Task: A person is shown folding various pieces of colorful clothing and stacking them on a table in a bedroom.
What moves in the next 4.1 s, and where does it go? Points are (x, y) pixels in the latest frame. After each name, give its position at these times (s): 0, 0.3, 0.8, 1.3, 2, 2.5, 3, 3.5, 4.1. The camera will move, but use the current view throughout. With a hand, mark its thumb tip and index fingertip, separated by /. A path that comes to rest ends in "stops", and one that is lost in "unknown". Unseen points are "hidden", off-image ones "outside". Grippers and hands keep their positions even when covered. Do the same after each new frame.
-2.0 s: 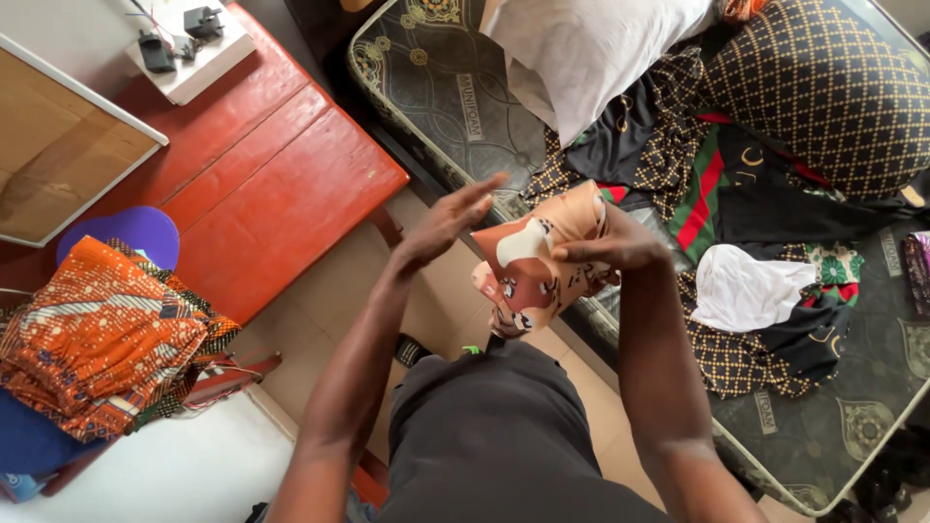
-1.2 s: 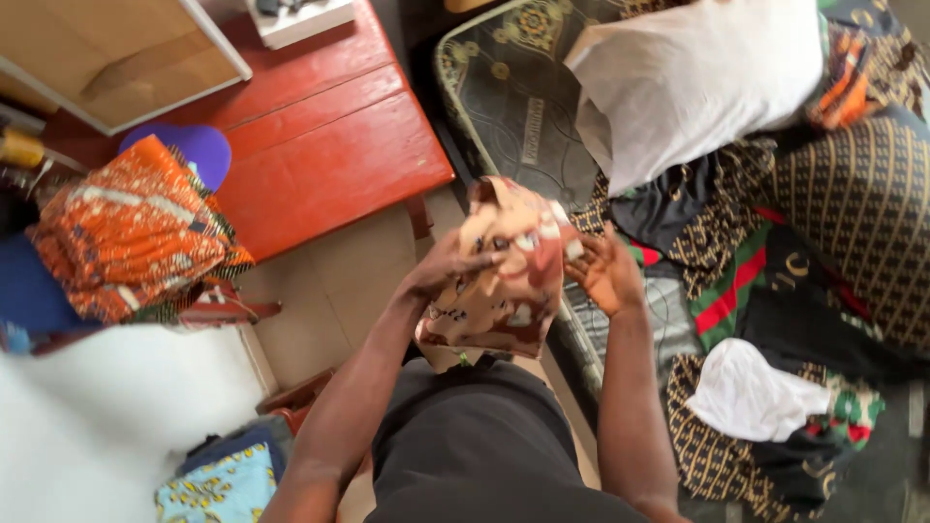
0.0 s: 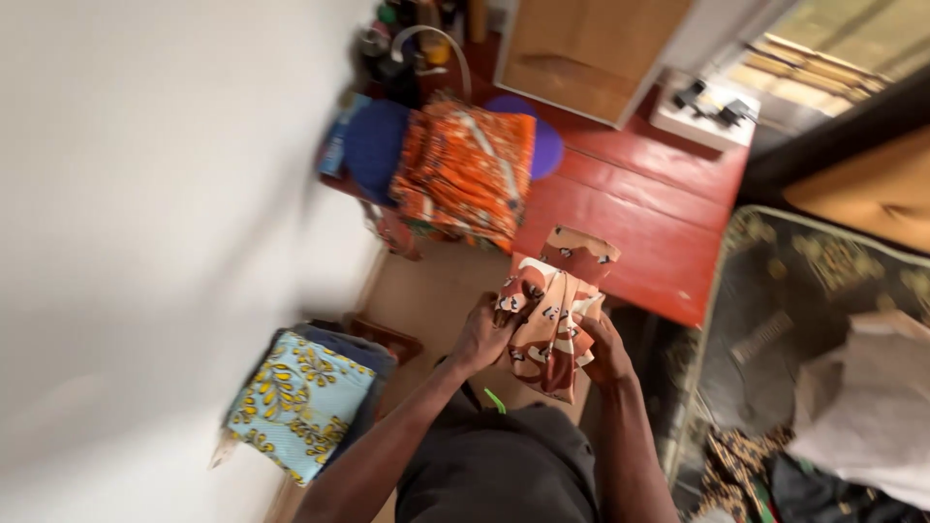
peach and brown patterned cloth: (555, 314) (506, 260) (456, 189) (462, 186) (435, 164) (435, 164) hidden hidden hidden
left hand: (521, 313)/(519, 306) (468, 258)/(461, 256) (418, 142)/(403, 121) (466, 162)/(466, 127) (519, 184)/(537, 129) (660, 419)/(705, 397) outside outside outside
right hand: (582, 318)/(575, 298) (537, 245)/(519, 231) (494, 168)/(507, 147) (468, 174)/(479, 144) (540, 216)/(578, 198) (684, 499)/(728, 519) outside outside outside

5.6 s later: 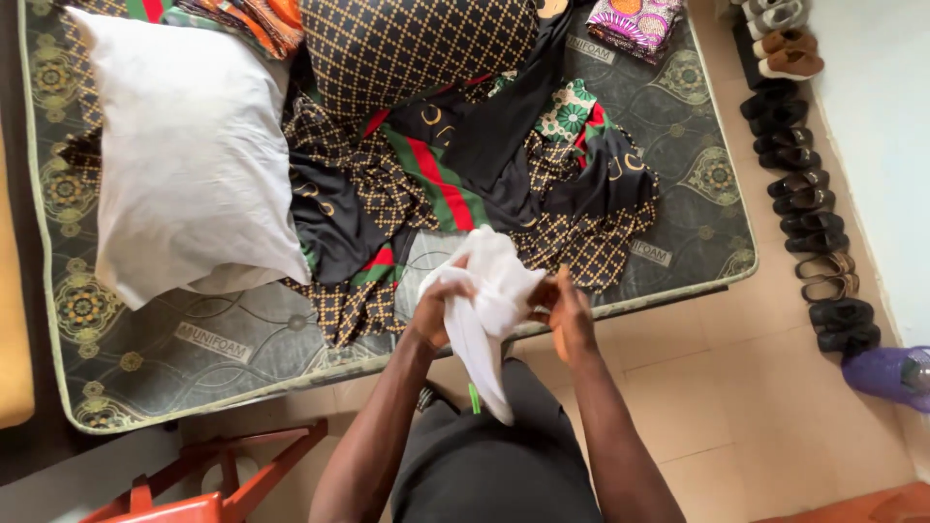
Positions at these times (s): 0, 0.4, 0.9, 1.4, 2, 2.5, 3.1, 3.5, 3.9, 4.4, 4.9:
small white garment: (484, 298) (467, 333) (468, 296) (456, 364) (459, 275) (476, 297) (499, 271) (482, 275) (473, 233) (473, 296) (472, 268)
left hand: (463, 289)/(482, 249) (429, 371)/(455, 340) (470, 400)/(477, 365) (449, 383)/(458, 365) (382, 291)/(399, 316) (429, 306)/(427, 296) (397, 338)/(387, 329) (382, 269)/(395, 279) (463, 306)/(455, 279) (469, 316)/(477, 298) (421, 314)/(446, 312)
right hand: (562, 283)/(524, 300) (480, 307)/(476, 277) (478, 352)/(473, 313) (478, 370)/(470, 369) (536, 310)/(526, 302) (569, 289)/(563, 279) (616, 295)/(612, 274) (547, 279)/(560, 235) (481, 354)/(455, 304) (488, 350)/(488, 296) (485, 332)/(476, 310)

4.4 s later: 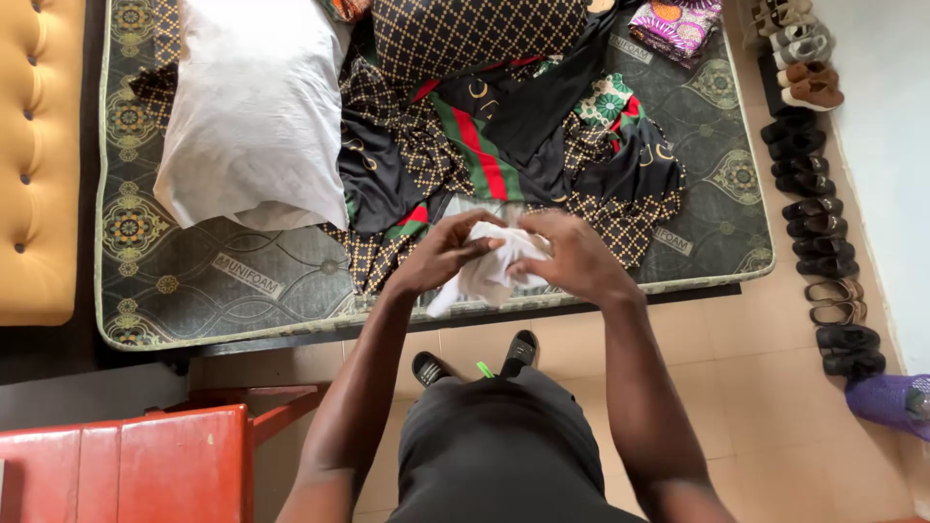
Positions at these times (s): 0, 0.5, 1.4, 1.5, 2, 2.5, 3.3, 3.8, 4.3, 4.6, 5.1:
small white garment: (491, 261) (495, 236) (484, 260) (487, 261) (419, 333) outside outside outside outside outside hidden
left hand: (495, 240)/(503, 228) (444, 258)/(466, 263) (448, 235)/(486, 222) (449, 238)/(483, 222) (386, 324)/(407, 302) outside outside outside outside outside outside
right hand: (511, 263)/(516, 214) (507, 259)/(501, 239) (493, 239)/(517, 187) (464, 266)/(475, 214) (459, 292)/(440, 290) outside/(308, 521) outside outside outside outside outside

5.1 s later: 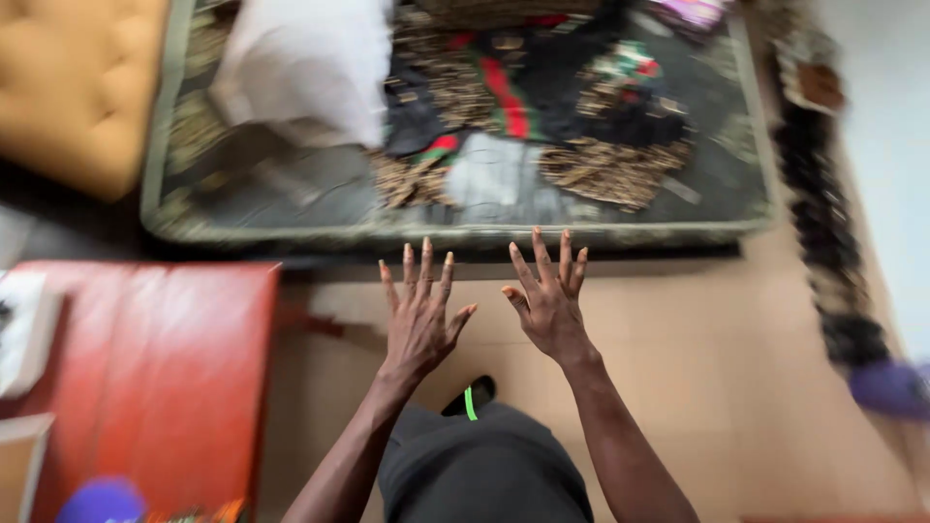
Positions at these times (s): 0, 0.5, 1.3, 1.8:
left hand: (475, 306)/(449, 254) (645, 197)/(651, 147) (894, 113)/(891, 71) outside/(915, 40)
right hand: (502, 292)/(510, 247) (693, 200)/(717, 174) (921, 107)/(927, 86) outside

